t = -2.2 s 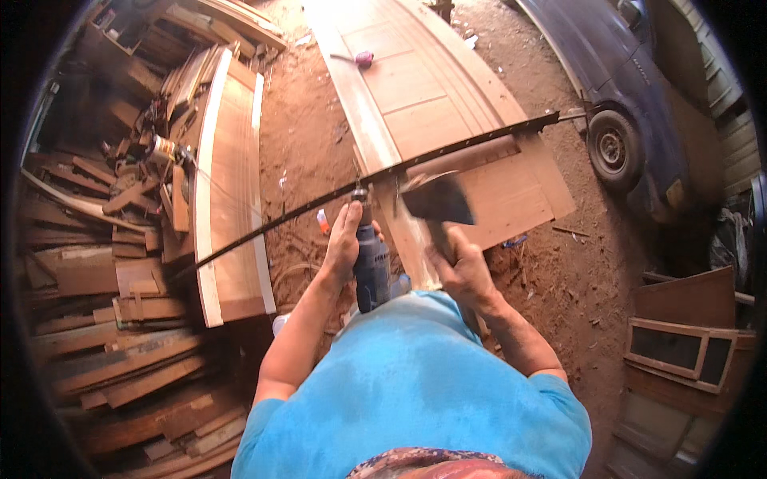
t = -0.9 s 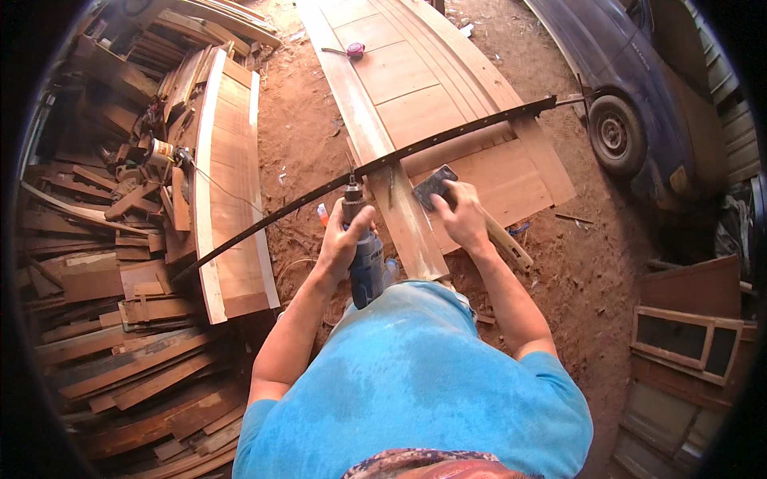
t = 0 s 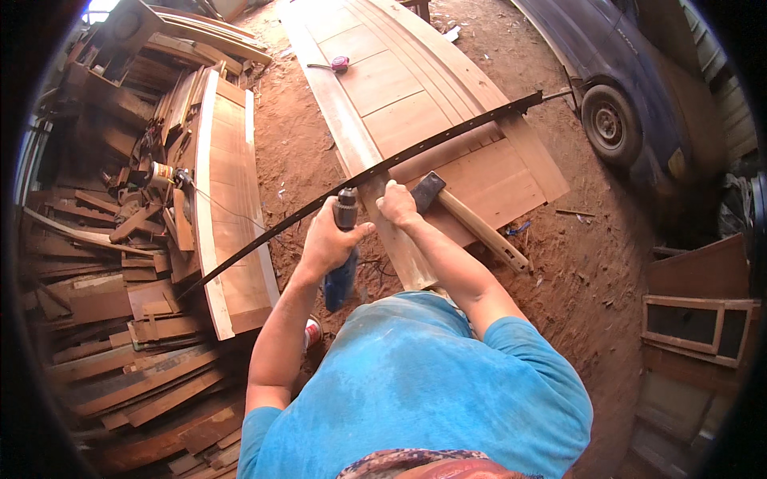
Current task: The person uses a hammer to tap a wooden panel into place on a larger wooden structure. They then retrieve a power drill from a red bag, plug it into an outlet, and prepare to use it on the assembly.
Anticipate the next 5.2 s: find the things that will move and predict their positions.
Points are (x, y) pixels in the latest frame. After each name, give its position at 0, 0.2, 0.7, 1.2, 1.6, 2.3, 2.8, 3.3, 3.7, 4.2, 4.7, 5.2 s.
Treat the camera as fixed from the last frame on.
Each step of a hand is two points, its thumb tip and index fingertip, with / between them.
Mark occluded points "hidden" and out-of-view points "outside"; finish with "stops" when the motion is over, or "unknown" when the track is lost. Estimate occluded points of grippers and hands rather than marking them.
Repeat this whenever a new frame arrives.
blue power drill: (342, 261) (353, 216) (412, 169) (391, 201) stops
left hand: (373, 229)/(349, 212) (387, 187)/(361, 170) (419, 180)/(408, 159) (473, 370)/(466, 386) (464, 428)/(458, 428) (481, 445)/(478, 445) outside outside outside outside outside outside
right hand: (379, 199)/(390, 192) (411, 201)/(406, 205) (506, 289)/(505, 281) (465, 383)/(467, 376) (436, 474)/(444, 467) outside outside outside outside outside outside outside

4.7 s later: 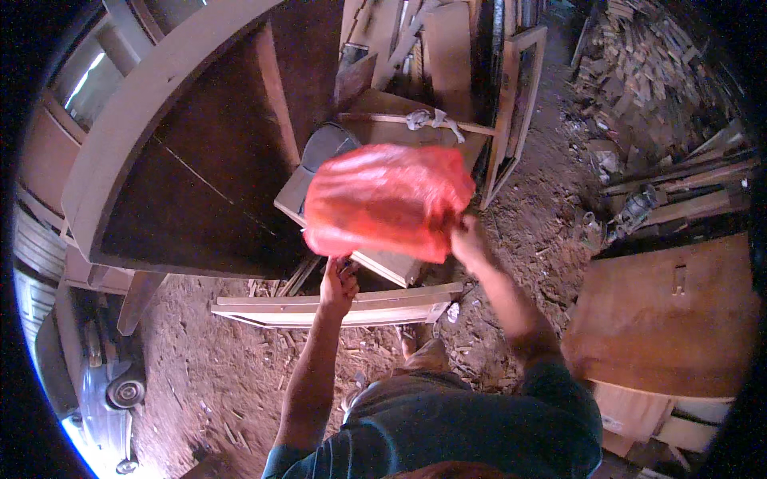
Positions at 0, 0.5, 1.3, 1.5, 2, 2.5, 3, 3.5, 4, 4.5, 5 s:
red plastic bag of tools: (386, 201) (347, 320) (316, 350) (331, 351) (309, 422) (291, 464) (284, 473) outside outside outside outside
left hand: (335, 259)/(348, 264) (326, 320)/(339, 322) (310, 366)/(322, 366) (319, 356)/(331, 356) (313, 414)/(325, 411) (284, 440)/(296, 435) (279, 474)/(285, 467) outside outside outside unknown
right hand: (448, 221)/(450, 223) (411, 330)/(410, 325) (401, 385)/(391, 379) (352, 341)/(349, 339) outside outside outside outside outside outside outside

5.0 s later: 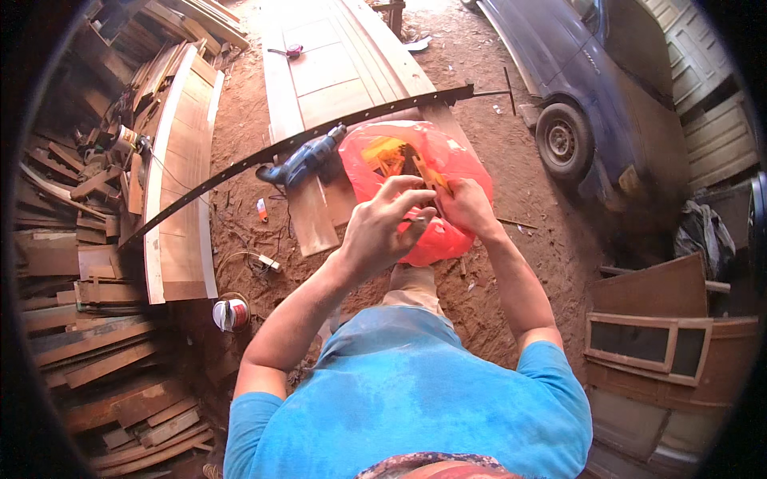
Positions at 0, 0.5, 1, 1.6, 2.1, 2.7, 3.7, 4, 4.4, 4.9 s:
red plastic bag of tools: (413, 186) (412, 143) (410, 152) (410, 154) (409, 150) (405, 153) (405, 159) (407, 156) (406, 154) (402, 162)
left hand: (424, 215)/(417, 198) (423, 189)/(414, 189) (405, 138)/(400, 132) (405, 140)/(396, 137) (394, 136)/(391, 134) (393, 143)/(387, 143) (409, 138)/(399, 138) (411, 147)/(404, 143) (398, 150)/(395, 146) (383, 160)/(383, 153)
right hand: (434, 189)/(444, 193) (427, 139)/(431, 134) (402, 176)/(402, 161) (419, 156)/(425, 157) (432, 152)/(437, 156) (414, 168)/(415, 158) (393, 185)/(393, 168) (399, 170)/(420, 149) (393, 174)/(413, 157) (394, 180)/(410, 160)

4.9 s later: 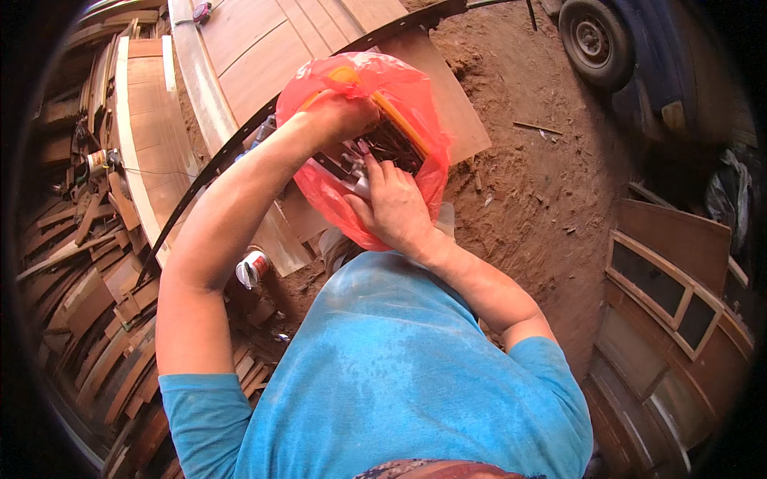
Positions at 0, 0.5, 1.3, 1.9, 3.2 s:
left hand: (345, 137)/(344, 125) (363, 130)/(356, 124) (318, 116)/(327, 106) (343, 134)/(344, 129) (354, 69)/(356, 69)
right hand: (353, 198)/(372, 157) (356, 195)/(385, 163) (372, 211)/(368, 182) (385, 229)/(377, 202) (357, 168)/(384, 153)

